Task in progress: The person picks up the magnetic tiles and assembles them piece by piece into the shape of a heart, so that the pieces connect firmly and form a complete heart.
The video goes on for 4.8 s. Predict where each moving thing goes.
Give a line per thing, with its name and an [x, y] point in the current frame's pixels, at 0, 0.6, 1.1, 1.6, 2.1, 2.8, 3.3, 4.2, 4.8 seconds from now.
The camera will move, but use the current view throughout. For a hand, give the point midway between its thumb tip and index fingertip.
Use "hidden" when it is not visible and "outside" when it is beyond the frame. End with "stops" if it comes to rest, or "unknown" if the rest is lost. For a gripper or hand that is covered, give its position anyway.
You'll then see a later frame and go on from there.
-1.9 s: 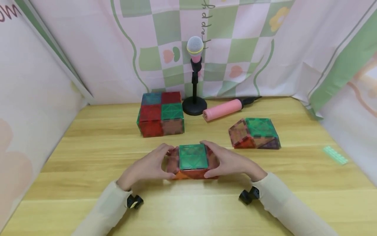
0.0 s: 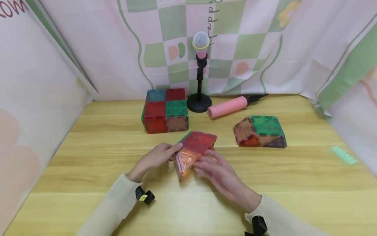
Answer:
red, orange and green trapezoid tile block: [193, 153] [192, 154] [190, 155] [182, 154] [140, 154] [112, 139] [118, 139] [111, 140] [111, 140]
square four-panel magnetic tile box: [166, 110] [166, 110] [166, 110] [166, 110] [166, 110] [166, 110] [166, 110] [166, 111] [178, 130]
left hand: [186, 152] [187, 153] [189, 136] [187, 138] [141, 141] [109, 127] [121, 118] [155, 113] [165, 134]
right hand: [210, 158] [207, 155] [204, 167] [190, 179] [157, 178] [124, 159] [167, 126] [193, 107] [208, 129]

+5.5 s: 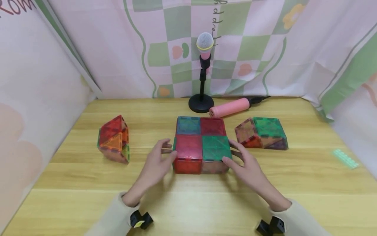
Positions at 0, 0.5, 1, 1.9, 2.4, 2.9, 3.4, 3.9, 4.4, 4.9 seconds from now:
red, orange and green trapezoid tile block: [114, 139] [114, 139] [119, 139] [149, 138] [156, 150] [158, 152] stops
square four-panel magnetic tile box: [201, 144] [199, 142] [194, 135] [181, 130] [171, 125] stops
purple, red and green trapezoid tile block: [262, 134] [262, 134] [262, 134] [262, 134] [262, 134] [262, 134] [262, 134] [255, 137] [251, 144] [249, 140]
left hand: [180, 144] [104, 122] [120, 124] [148, 126] [146, 140] [150, 132] [156, 129] [229, 141] [245, 140] [228, 133]
right hand: [233, 148] [229, 144] [221, 135] [210, 126] [206, 114] [236, 115] [275, 124] [269, 133] [260, 139] [262, 136]

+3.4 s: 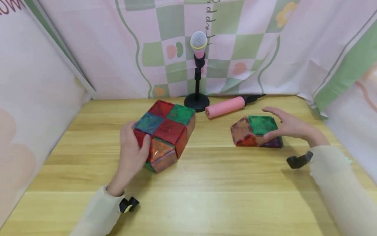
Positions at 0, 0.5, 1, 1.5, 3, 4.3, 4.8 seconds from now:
red, orange and green trapezoid tile block: [156, 151] [156, 151] [156, 151] [156, 151] [156, 151] [170, 159] [176, 159]
purple, red and green trapezoid tile block: [257, 132] [251, 136] [246, 142] [244, 139] [207, 137] [197, 124] [195, 118]
left hand: [150, 129] [224, 140] [240, 138] [223, 132] [142, 128] [151, 151] [148, 118]
right hand: [270, 122] [264, 131] [255, 137] [257, 134] [221, 130] [214, 120] [207, 145]

